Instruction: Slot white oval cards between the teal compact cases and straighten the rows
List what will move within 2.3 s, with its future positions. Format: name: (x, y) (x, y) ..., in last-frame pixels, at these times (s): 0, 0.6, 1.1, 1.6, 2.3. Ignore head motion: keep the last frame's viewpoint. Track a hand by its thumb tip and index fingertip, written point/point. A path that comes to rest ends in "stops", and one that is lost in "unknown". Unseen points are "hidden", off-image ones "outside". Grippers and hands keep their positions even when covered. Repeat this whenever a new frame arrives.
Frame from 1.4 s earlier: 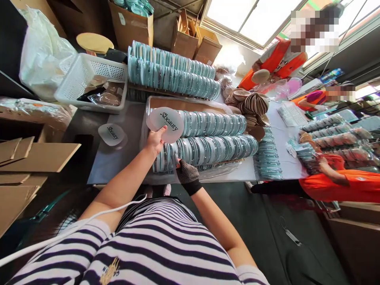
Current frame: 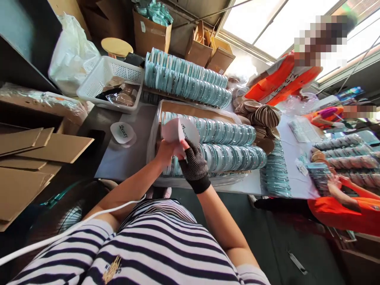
white oval logo card: (171, 131) (120, 141) (123, 139) stops
white oval logo card: (188, 133) (205, 166) (191, 177) (168, 157) (166, 155)
left hand: (183, 140)/(180, 137) (123, 139)/(116, 136) (128, 141)/(116, 136) unknown
right hand: (186, 150)/(187, 138) (209, 170)/(208, 168) (198, 179)/(197, 173) (167, 170)/(169, 161) (169, 161)/(170, 160)

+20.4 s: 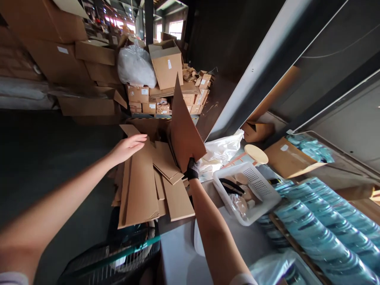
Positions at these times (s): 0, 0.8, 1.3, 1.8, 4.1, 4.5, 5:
large brown cardboard sheet: hidden (187, 130) (182, 138) (176, 148) stops
long cardboard divider strip: (141, 180) (141, 180) (141, 180) (130, 173) (134, 165) (116, 161) (103, 154)
bunch of cardboard strips: (169, 174) (169, 174) (169, 174) (158, 175) hidden (148, 163) (145, 160)
left hand: (147, 144)/(147, 136) (99, 169)/(101, 162) (103, 172)/(105, 165) (127, 180)/(122, 171) (89, 204)/(90, 195) unknown

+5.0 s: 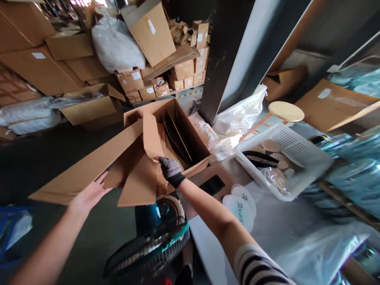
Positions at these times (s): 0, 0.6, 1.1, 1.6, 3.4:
long cardboard divider strip: (108, 157) (84, 153) (102, 156) (91, 156) outside
bunch of cardboard strips: (148, 154) (154, 155) (155, 154) (157, 156) (152, 174)
right hand: (162, 163)/(154, 158) (171, 167)/(163, 163) (171, 172)/(164, 171) (172, 175)/(165, 174) outside

